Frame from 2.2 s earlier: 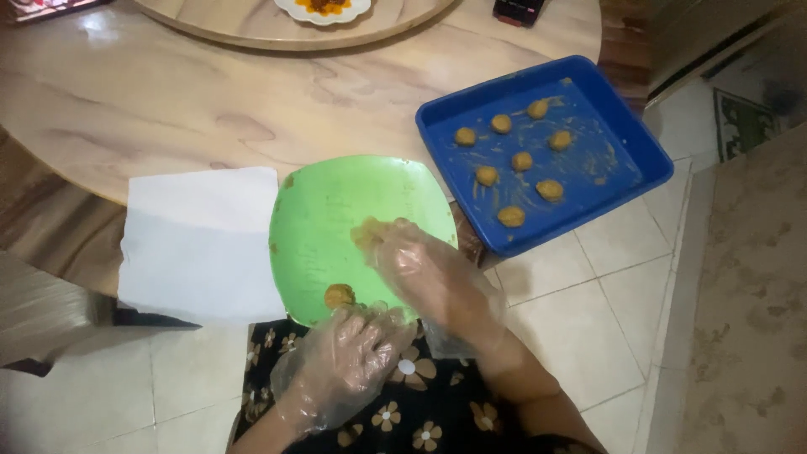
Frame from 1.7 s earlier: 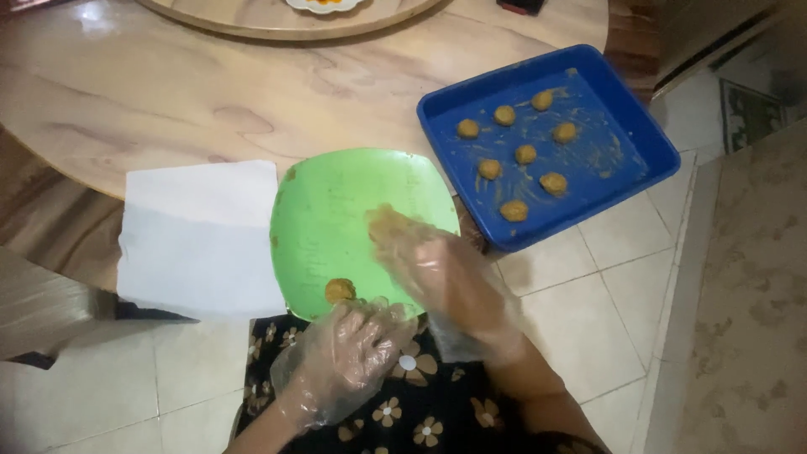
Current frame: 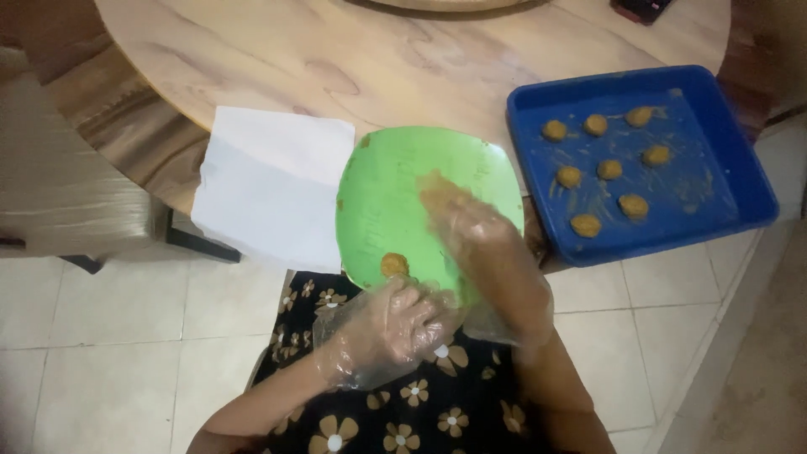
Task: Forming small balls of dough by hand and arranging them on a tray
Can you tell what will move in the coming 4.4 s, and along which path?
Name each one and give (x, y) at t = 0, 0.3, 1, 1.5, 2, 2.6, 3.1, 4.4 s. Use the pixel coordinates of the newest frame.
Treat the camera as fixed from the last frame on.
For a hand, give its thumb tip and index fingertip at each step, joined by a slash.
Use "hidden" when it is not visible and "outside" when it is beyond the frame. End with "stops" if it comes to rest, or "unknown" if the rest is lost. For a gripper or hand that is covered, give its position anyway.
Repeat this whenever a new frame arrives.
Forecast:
left hand: (412, 314)/(443, 307) (430, 323)/(458, 307) (402, 294)/(420, 294) (443, 333)/(436, 319) (442, 328)/(430, 324) (435, 325)/(451, 314) (437, 311)/(460, 309) (379, 201)/(370, 170)
right hand: (453, 222)/(426, 200) (482, 227)/(491, 246) (456, 223)/(429, 190) (422, 242)/(432, 229) (436, 227)/(452, 228) (449, 218)/(447, 240) (463, 218)/(455, 245) (443, 242)/(450, 252)

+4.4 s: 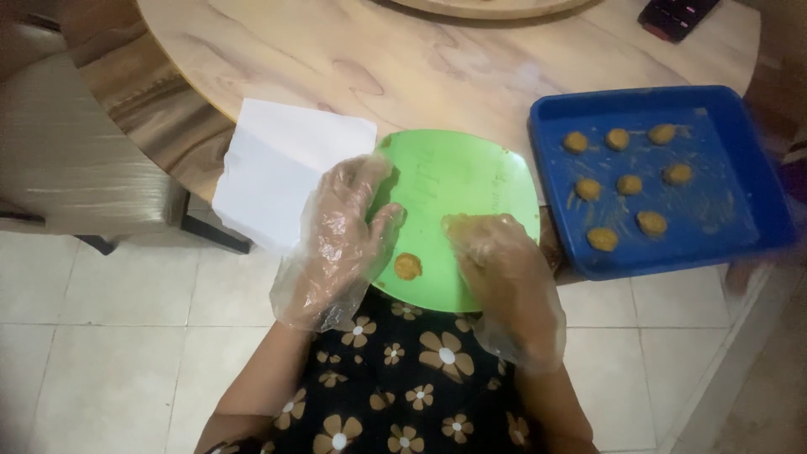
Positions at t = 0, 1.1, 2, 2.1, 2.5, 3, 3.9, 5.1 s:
right hand: (458, 249)/(464, 259) (424, 248)/(445, 232) (433, 246)/(452, 239) (433, 246)/(450, 238) (431, 246)/(442, 236) (433, 244)/(448, 241) stops

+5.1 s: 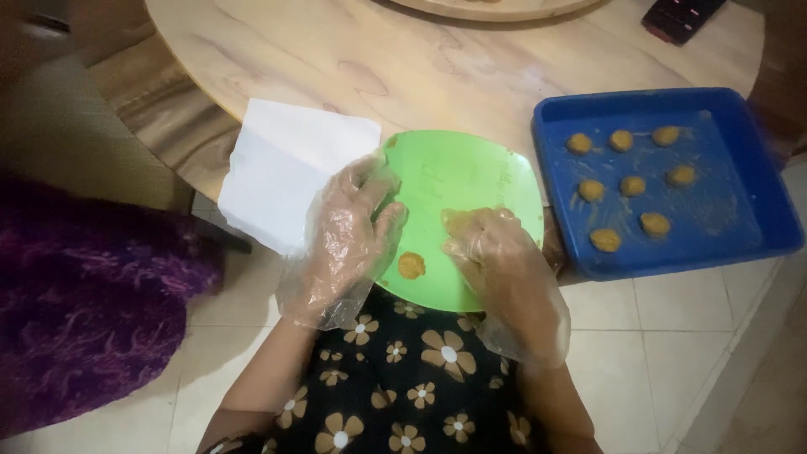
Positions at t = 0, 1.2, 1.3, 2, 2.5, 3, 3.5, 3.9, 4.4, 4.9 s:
right hand: (440, 243)/(456, 244) (441, 244)/(457, 246) (442, 245)/(457, 246) (439, 244)/(457, 243) (442, 243)/(456, 246) (451, 241)/(460, 246) (450, 234)/(441, 219) (445, 254)/(446, 232) (439, 257)/(446, 241) (441, 255)/(449, 254)

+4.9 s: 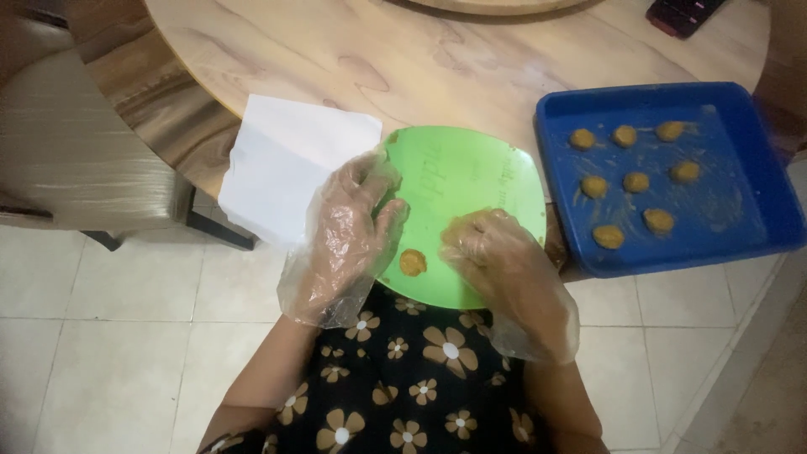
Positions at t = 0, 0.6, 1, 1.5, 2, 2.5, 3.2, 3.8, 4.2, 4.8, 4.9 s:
small orange-brown dough ball: (457, 235) (459, 232) (453, 201) (469, 236) hidden hidden hidden hidden hidden hidden hidden
right hand: (443, 252)/(451, 251) (446, 244)/(448, 240) (455, 228)/(446, 216) (462, 253)/(451, 248) (449, 259)/(447, 256) (448, 255)/(454, 255) (447, 250)/(452, 249) (448, 251)/(454, 248) (441, 250)/(448, 244) (442, 252)/(452, 251) (442, 251)/(453, 252)

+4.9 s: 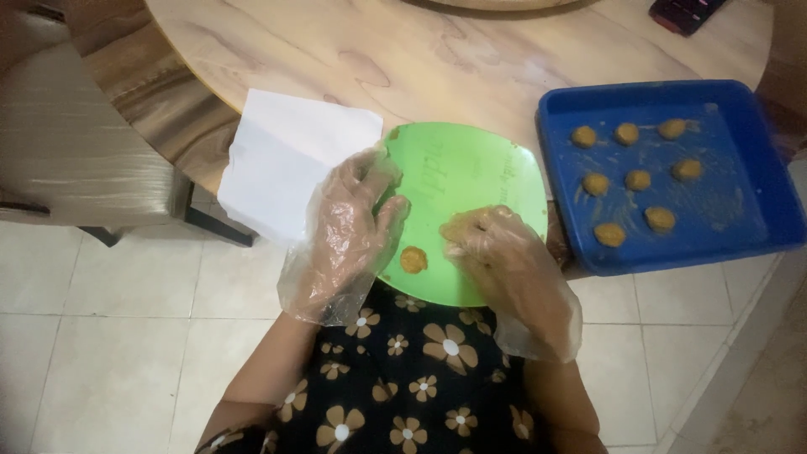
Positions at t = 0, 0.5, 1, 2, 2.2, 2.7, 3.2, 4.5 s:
small orange-brown dough ball: hidden (453, 240) (453, 249) (471, 244) (475, 243) (650, 205) hidden hidden
left hand: (400, 196)/(397, 180) (380, 191)/(396, 172) (377, 194)/(382, 158) (393, 193)/(392, 159) (395, 190)/(390, 159) (393, 187)/(396, 164) (395, 192)/(402, 171) (384, 185)/(389, 165)
right hand: (443, 247)/(453, 248) (444, 253)/(454, 254) (447, 259)/(449, 255) (454, 254)/(457, 248) (467, 247)/(474, 245) (619, 208)/(621, 199) (732, 217)/(715, 207) (688, 208)/(676, 207)

